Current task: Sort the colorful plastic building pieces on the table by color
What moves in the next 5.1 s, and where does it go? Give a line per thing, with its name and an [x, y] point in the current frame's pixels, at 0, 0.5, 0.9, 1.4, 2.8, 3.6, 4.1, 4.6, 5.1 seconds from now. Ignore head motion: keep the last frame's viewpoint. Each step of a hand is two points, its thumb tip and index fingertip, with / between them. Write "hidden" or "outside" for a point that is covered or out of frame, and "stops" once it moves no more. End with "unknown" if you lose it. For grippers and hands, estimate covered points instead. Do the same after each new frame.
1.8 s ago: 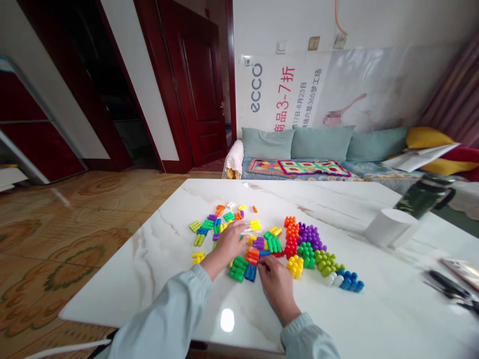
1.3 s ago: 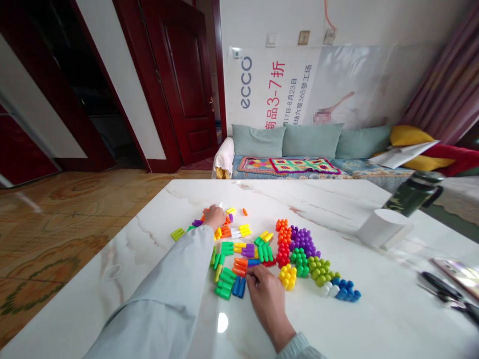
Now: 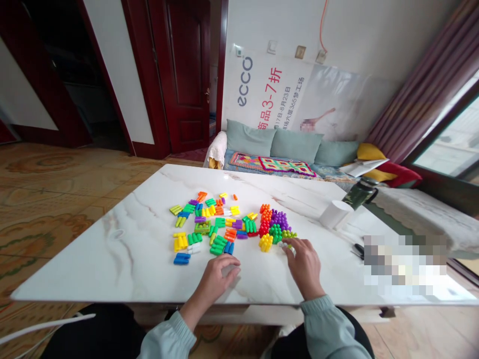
white building piece: [227, 211] [227, 211] [227, 211] [228, 211] [258, 265] [279, 255] [277, 252] stops
left hand: [238, 268]/[241, 267] [238, 269]/[242, 268] [239, 269]/[242, 269] [232, 217]/[234, 210] [235, 276]/[241, 264] [249, 284]/[259, 276] [266, 278]/[275, 266] [265, 273]/[273, 262] [264, 272]/[271, 253]
right hand: [286, 246]/[282, 243] [287, 246]/[282, 242] [283, 246]/[280, 243] [243, 253]/[238, 255] [263, 267]/[263, 266] [279, 266]/[277, 269] [278, 264]/[273, 258] [306, 261]/[310, 254] [299, 249]/[295, 243]

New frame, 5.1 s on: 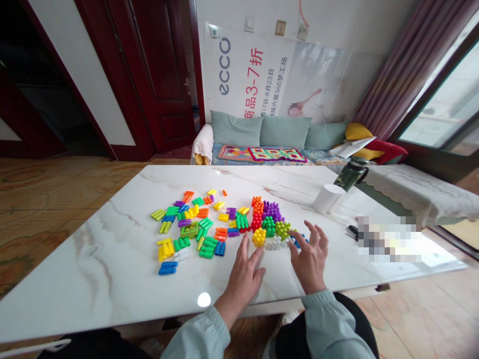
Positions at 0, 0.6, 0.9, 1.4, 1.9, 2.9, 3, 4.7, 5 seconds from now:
white building piece: [287, 242] [282, 242] [284, 242] [286, 242] [285, 242] [270, 254] [269, 254] hidden hidden
left hand: [259, 269]/[265, 248] [265, 271]/[268, 245] [266, 271]/[268, 246] [266, 271]/[268, 247] [265, 271]/[269, 248] [270, 276]/[275, 271] [270, 278]/[275, 267] [240, 290]/[246, 287] [225, 294]/[230, 299]
right hand: [293, 240]/[289, 235] [284, 236]/[278, 236] [279, 235]/[275, 235] [294, 240]/[285, 235] [292, 241]/[286, 239] [278, 255]/[273, 246] [279, 254]/[273, 248] [224, 263]/[233, 281] [221, 257]/[226, 266]

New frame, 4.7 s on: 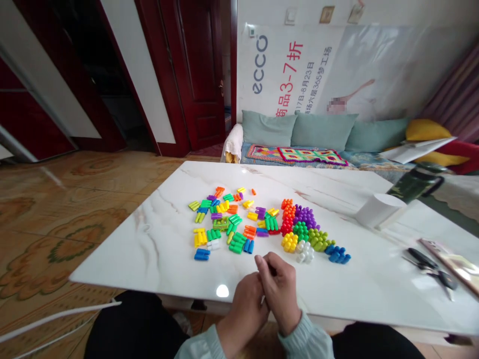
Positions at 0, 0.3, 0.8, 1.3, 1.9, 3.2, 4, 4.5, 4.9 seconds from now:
lime green square frame: [220, 223] [220, 223] [220, 223] [226, 216] [252, 247] [248, 256] [261, 252] [257, 251] [251, 258]
olive green square frame: [220, 227] [220, 227] [220, 227] [226, 220] [252, 250] [245, 258] [239, 248] [239, 250] [248, 262]
left hand: [269, 291]/[275, 290] [254, 291]/[259, 297] [213, 247]/[218, 238] [223, 229]/[231, 225] [248, 264]/[255, 266] [251, 269]/[241, 273] [237, 251]/[236, 253] [237, 251]/[238, 252] [245, 258]/[245, 266]
right hand: [256, 261]/[264, 280] [251, 255]/[255, 265] [251, 256]/[254, 266] [251, 256]/[254, 264] [253, 255]/[252, 256] [249, 262]/[246, 266] [272, 248]/[265, 253] [265, 249]/[261, 249] [256, 253]/[252, 249]

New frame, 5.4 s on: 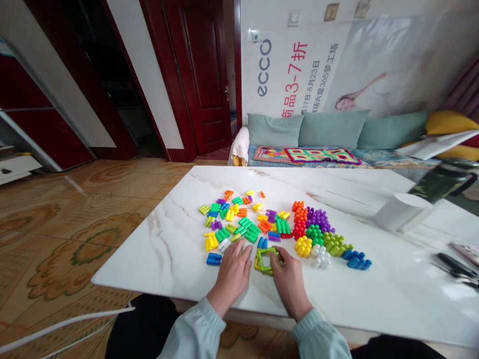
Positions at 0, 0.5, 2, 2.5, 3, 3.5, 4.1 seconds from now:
lime green square frame: [268, 258] [257, 243] stops
olive green square frame: [264, 262] [257, 247] stops
blue building piece: [216, 207] [216, 207] [219, 206] [257, 236] [260, 253] [337, 251] [353, 261]
left hand: [247, 261]/[255, 249] [246, 243]/[253, 238] [237, 204]/[234, 200] [254, 234]/[249, 233] [255, 251]/[255, 252] [267, 261]/[266, 263] [267, 261]/[267, 263]
right hand: [272, 252]/[269, 250] [268, 249]/[265, 245] [267, 251]/[261, 252] [266, 252]/[271, 238] [265, 258]/[261, 251] [343, 258]/[343, 254] [350, 254]/[344, 255]

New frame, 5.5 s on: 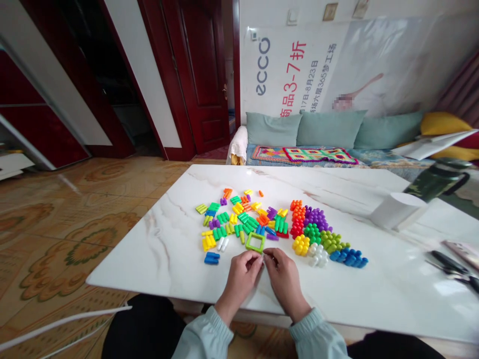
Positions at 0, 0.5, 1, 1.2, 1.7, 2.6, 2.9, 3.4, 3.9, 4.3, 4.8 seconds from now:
blue building piece: [212, 258] [212, 258] [212, 258] [212, 258] [213, 259] [277, 282] [351, 280] [345, 265] [344, 263] [339, 261] [339, 261]
left hand: [262, 257]/[264, 261] [262, 261]/[266, 261] [259, 265]/[263, 267] [239, 264]/[243, 264] [210, 264]/[215, 254] [267, 281]/[273, 278] [269, 282]/[273, 281] [268, 282]/[274, 284] [268, 281]/[274, 284] [267, 281]/[273, 284] [240, 262]/[246, 259]
right hand: [267, 256]/[263, 254] [267, 257]/[262, 259] [269, 257]/[263, 258] [268, 257]/[263, 259] [267, 258]/[262, 259] [280, 285]/[278, 283] [350, 281]/[344, 273] [350, 271]/[354, 270] [340, 268]/[348, 277] [336, 266]/[344, 275] [274, 271]/[271, 275]

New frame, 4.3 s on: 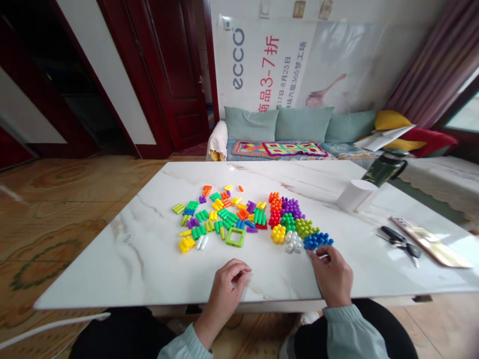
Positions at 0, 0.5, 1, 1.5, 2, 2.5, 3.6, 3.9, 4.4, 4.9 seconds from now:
white two-peg building piece: [202, 241] [202, 241] [221, 251] [248, 267] [298, 264] [299, 259] [292, 247] [291, 246] hidden hidden
left hand: [245, 273]/[252, 275] [218, 258]/[224, 255] [217, 260]/[224, 251] [242, 270]/[248, 266] [241, 270]/[247, 267] stops
right hand: [308, 250]/[314, 257] [252, 262]/[250, 266] [251, 266]/[249, 262] [254, 271]/[246, 266] [303, 265]/[297, 260] [300, 261]/[299, 256] [292, 249]/[297, 244] [293, 249]/[299, 244] [266, 248]/[266, 247] [272, 259]/[269, 254]

